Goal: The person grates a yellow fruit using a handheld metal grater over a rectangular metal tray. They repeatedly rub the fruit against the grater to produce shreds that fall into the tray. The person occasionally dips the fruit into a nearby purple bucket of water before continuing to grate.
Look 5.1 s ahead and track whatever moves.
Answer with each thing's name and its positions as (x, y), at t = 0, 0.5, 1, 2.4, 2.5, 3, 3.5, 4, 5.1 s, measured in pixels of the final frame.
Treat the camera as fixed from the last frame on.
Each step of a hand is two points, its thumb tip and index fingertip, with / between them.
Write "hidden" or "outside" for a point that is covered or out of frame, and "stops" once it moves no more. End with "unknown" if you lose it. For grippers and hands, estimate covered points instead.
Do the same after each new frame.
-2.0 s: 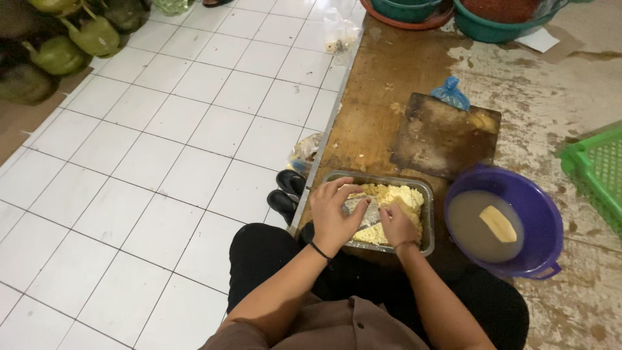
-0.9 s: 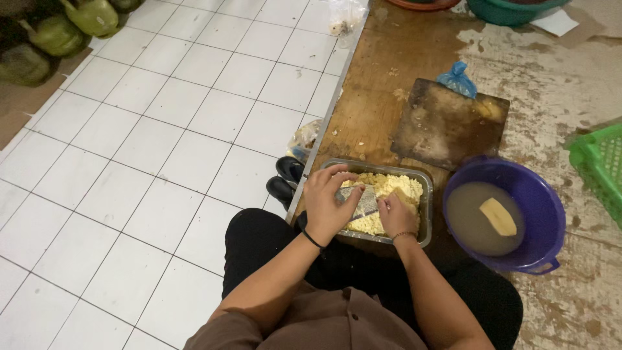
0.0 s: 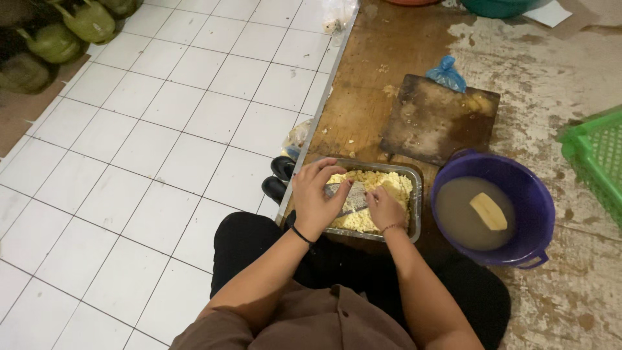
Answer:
right hand: (367, 195)/(373, 197) (366, 196)/(370, 199) (362, 195)/(368, 199) (348, 200)/(354, 205) (356, 195)/(362, 203) stops

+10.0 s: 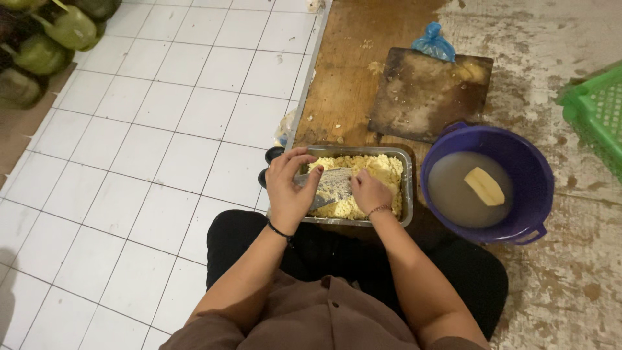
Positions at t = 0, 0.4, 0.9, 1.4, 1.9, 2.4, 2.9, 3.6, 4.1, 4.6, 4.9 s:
right hand: (350, 179)/(356, 186) (349, 177)/(356, 182) (351, 177)/(359, 181) (350, 178)/(357, 184) (352, 177)/(355, 187) (354, 176)/(355, 182) (349, 176)/(354, 180) (343, 181)/(347, 187) (339, 182)/(342, 191) (341, 181)/(345, 187) (354, 171)/(357, 176)

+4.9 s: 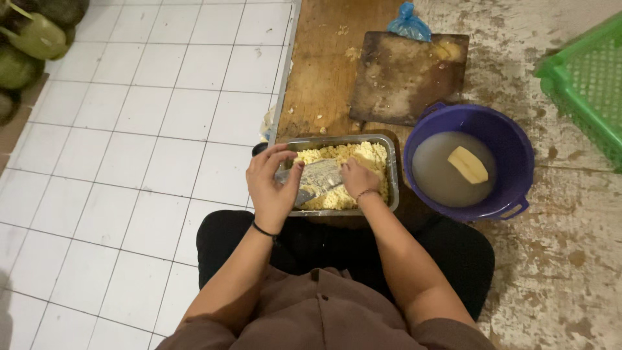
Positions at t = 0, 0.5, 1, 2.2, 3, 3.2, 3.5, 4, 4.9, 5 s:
right hand: (340, 160)/(344, 165) (340, 163)/(346, 165) (340, 162)/(344, 164) (332, 176)/(336, 177) (344, 164)/(349, 167) (330, 178)/(335, 179) (347, 165)/(351, 170) (341, 166)/(348, 171) (348, 164)/(354, 167) (353, 161)/(359, 165)

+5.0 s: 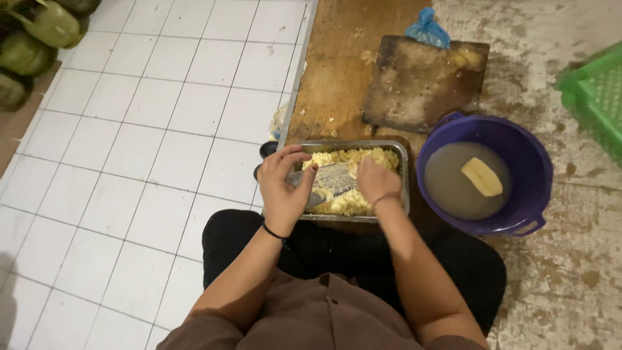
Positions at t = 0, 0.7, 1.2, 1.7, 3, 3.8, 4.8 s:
small yellow fruit chunk: hidden (390, 166) (374, 170) (373, 171) (373, 171) (373, 171) (371, 166)
left hand: (314, 168)/(308, 159) (312, 172)/(306, 163) (307, 172)/(301, 163) (306, 171)/(301, 162) (295, 167)/(290, 161) (302, 169)/(297, 161) (307, 169)/(301, 161)
right hand: (362, 165)/(368, 169) (397, 144)/(384, 167) (370, 175)/(373, 162) (430, 178)/(440, 172) (453, 162)/(454, 148) (442, 169)/(450, 155) (369, 178)/(368, 167)

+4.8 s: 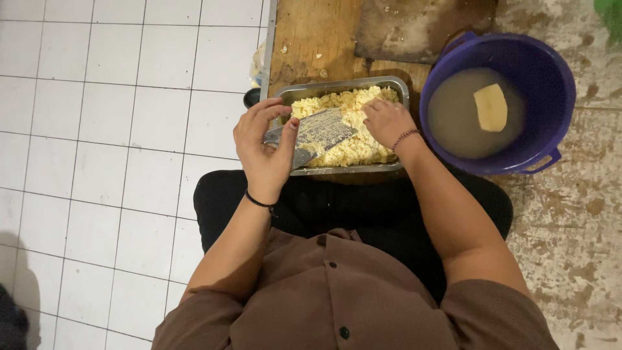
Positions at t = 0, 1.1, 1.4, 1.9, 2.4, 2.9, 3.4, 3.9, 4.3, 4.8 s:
flat metal grater: (315, 134) (314, 135) (315, 134) (312, 133) (311, 132) (306, 132) stops
small yellow fruit chunk: (367, 109) (338, 124) (341, 123) (343, 131) (344, 126) hidden hidden hidden hidden hidden
right hand: (365, 120)/(363, 108) (346, 121)/(344, 117) (347, 128)/(347, 113) (344, 139)/(341, 124) (339, 128)/(348, 127) (330, 129)/(335, 129) stops

